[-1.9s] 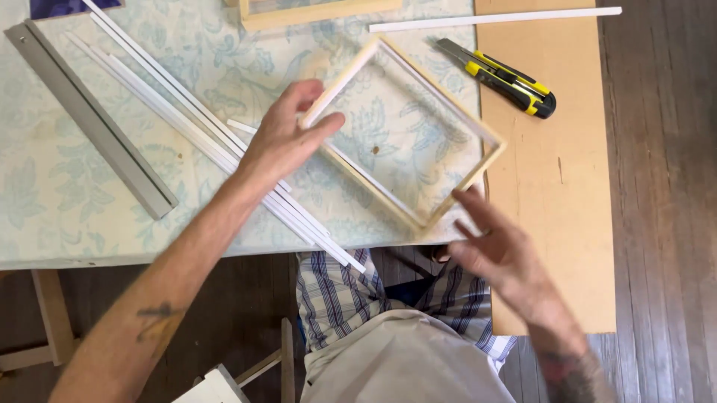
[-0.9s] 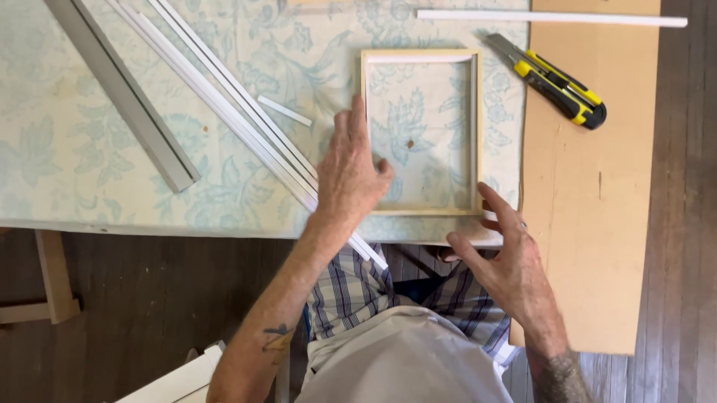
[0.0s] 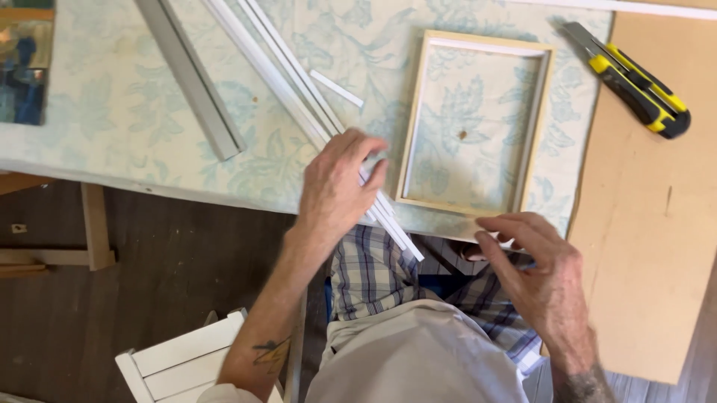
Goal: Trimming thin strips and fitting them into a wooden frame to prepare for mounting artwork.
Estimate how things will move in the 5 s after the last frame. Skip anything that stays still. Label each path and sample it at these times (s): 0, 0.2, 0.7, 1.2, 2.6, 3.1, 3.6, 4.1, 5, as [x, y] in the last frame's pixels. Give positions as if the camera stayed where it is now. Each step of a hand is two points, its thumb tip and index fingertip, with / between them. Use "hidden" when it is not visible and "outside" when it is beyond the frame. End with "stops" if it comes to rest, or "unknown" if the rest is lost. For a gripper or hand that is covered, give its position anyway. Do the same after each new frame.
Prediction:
long thin white strip: [294, 62] [294, 62] [282, 79] [296, 106] [565, 221] [559, 185] [522, 168] [518, 167] [533, 167]
left hand: [384, 161]/[380, 144] [388, 233]/[398, 210] [413, 245]/[416, 241] [386, 237]/[387, 235] [415, 204]/[422, 189] [416, 231]/[440, 173] [400, 194]/[425, 187] [398, 205]/[404, 199] [400, 208]/[399, 195]
right hand: [481, 243]/[481, 225] [424, 204]/[422, 193] [327, 120]/[333, 108] [309, 114]/[315, 108] [693, 267]/[693, 229] [578, 219]/[569, 200] [556, 225]/[542, 207] [540, 231]/[520, 207] [534, 233]/[515, 209]

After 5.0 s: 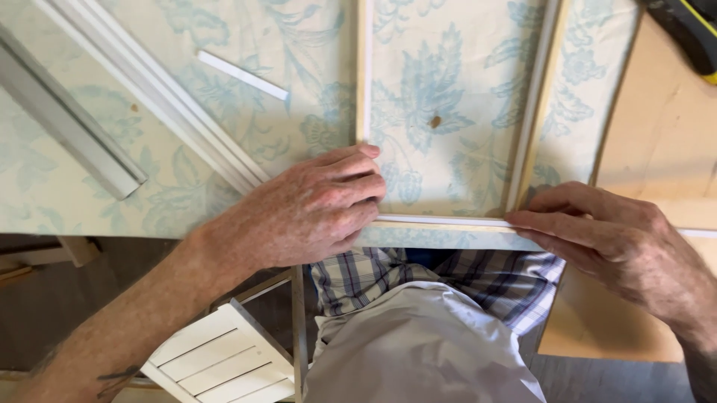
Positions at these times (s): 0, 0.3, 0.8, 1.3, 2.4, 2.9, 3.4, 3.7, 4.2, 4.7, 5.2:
yellow and black utility knife: [686, 31] [686, 31] [686, 31] [686, 31] [686, 31] [711, 161] outside outside [552, 337] [522, 329] [521, 323]
long thin white strip: [549, 226] [569, 229] [584, 234] [604, 237] [620, 238] [621, 242] [631, 245] [627, 246] [623, 245] [608, 243] [604, 242]
left hand: [365, 226]/[361, 209] [384, 218]/[384, 206] [477, 243]/[477, 207] [503, 236]/[506, 216] [503, 230]/[508, 224] [503, 234]/[507, 227] [504, 237]/[505, 231] [503, 242]/[503, 234] [507, 239]/[503, 237] [512, 243]/[501, 233] [508, 241]/[501, 232]
right hand: [540, 244]/[515, 216] [528, 243]/[508, 215] [530, 243]/[509, 212] [524, 244]/[528, 222] [558, 103]/[533, 116] unknown

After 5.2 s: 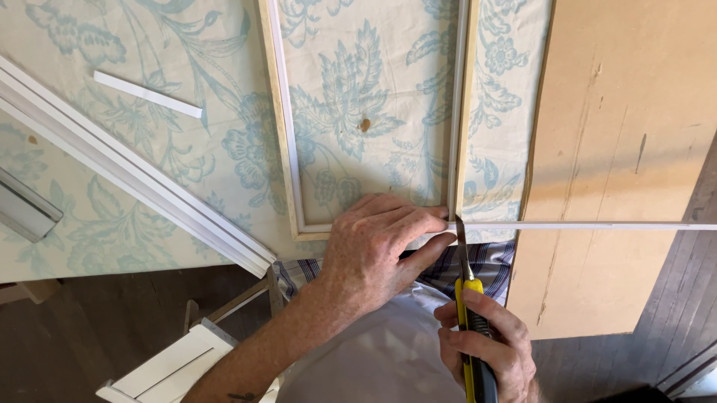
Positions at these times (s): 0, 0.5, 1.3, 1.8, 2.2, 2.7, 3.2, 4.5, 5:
yellow and black utility knife: [473, 313] [471, 313] [470, 311] [500, 333] [656, 396] [620, 348] [584, 298] stops
long thin white strip: [538, 226] [539, 227] [538, 227] [547, 227] [637, 246] outside outside outside outside
left hand: [451, 234]/[442, 226] [449, 230]/[439, 229] [441, 228]/[435, 232] [443, 229]/[440, 228] [476, 243]/[479, 241] [563, 244]/[576, 240] [564, 231]/[584, 234] [572, 234]/[592, 241] [564, 239]/[584, 246]
right hand: [442, 339]/[452, 337] [443, 336]/[451, 337] [439, 328]/[448, 334] [456, 363]/[482, 360] outside [608, 393]/[669, 347] [561, 345]/[599, 318] [562, 341]/[587, 314] [559, 346]/[586, 318]

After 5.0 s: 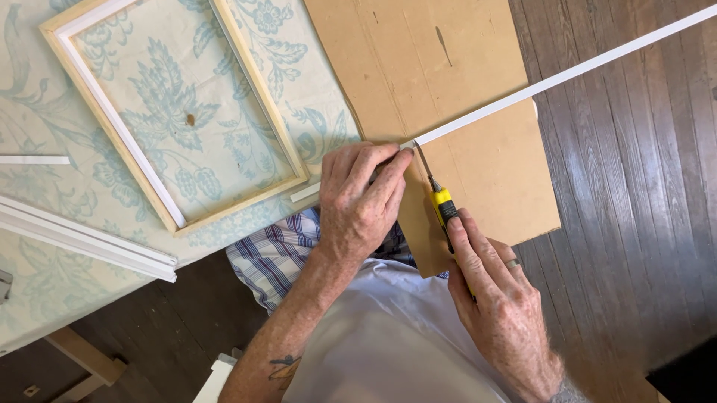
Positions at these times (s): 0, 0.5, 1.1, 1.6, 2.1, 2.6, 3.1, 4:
yellow and black utility knife: [447, 210] [448, 212] [448, 215] [450, 215] [451, 217] [458, 232] [454, 223] [451, 220]
long thin white strip: [527, 92] [527, 95] [546, 89] [543, 93] [540, 94] [534, 95] stops
left hand: [395, 155]/[406, 154] [390, 161]/[403, 150] [378, 150]/[434, 139] [381, 136]/[406, 151] [385, 132]/[400, 151] [396, 137]/[405, 150] [390, 134]/[407, 150] [388, 135]/[410, 151]
right hand: [456, 262]/[453, 224] [460, 261]/[456, 225] [464, 266]/[456, 230] [465, 268]/[458, 231] [468, 268]/[460, 233] [465, 278]/[470, 240] [464, 266]/[465, 227] [460, 262]/[462, 224]

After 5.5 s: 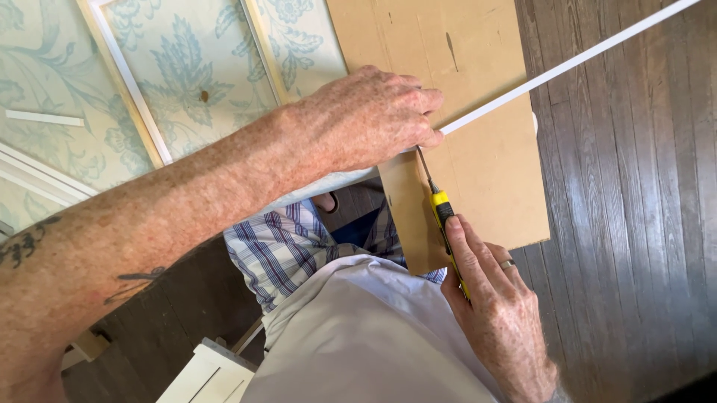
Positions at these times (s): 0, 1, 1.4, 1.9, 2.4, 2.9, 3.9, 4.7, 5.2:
yellow and black utility knife: [445, 215] [492, 74] outside outside outside outside stops
long thin white strip: [538, 81] [597, 16] outside outside stops
short white strip piece: hidden hidden [355, 161] [345, 180] [227, 205] [236, 165] [239, 171] [232, 166] [235, 166]
left hand: [398, 127]/[404, 141] [399, 144]/[424, 130] [395, 156]/[405, 149] [386, 178]/[391, 171] [242, 203]/[234, 193] [206, 226]/[152, 160] [203, 213]/[198, 185] [188, 186]/[185, 174] [194, 192]/[191, 173]
right hand: [459, 263]/[455, 223] [508, 108]/[509, 56] outside outside [351, 56]/outside [314, 147]/[305, 133] [288, 164]/[268, 146] [315, 156]/[271, 142] [313, 144]/[277, 138]

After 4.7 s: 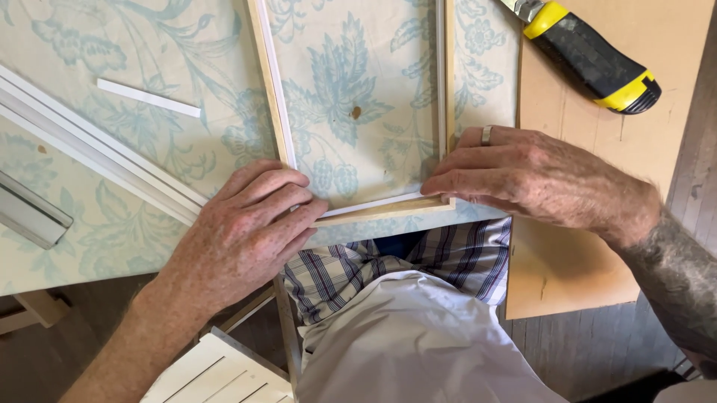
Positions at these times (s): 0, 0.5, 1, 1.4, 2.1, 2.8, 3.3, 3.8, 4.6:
light wooden frame: [358, 87] [358, 87] [358, 87] [358, 87] [358, 87] [358, 87] [358, 87] [359, 91] [375, 97]
left hand: [318, 218]/[321, 206] [318, 222]/[324, 205] [320, 224]/[325, 205] [321, 223]/[318, 208] [321, 213]/[312, 214] [314, 220]/[319, 204] [305, 212]/[312, 214] [311, 219]/[316, 218] [297, 174]/[292, 158]
right hand: [459, 207]/[422, 186] [458, 193]/[424, 181] [441, 198]/[435, 184] [440, 223]/[428, 181] [443, 217]/[428, 198] [438, 223]/[424, 195] [433, 223]/[422, 198] [437, 225]/[427, 201] [484, 138]/[441, 128]

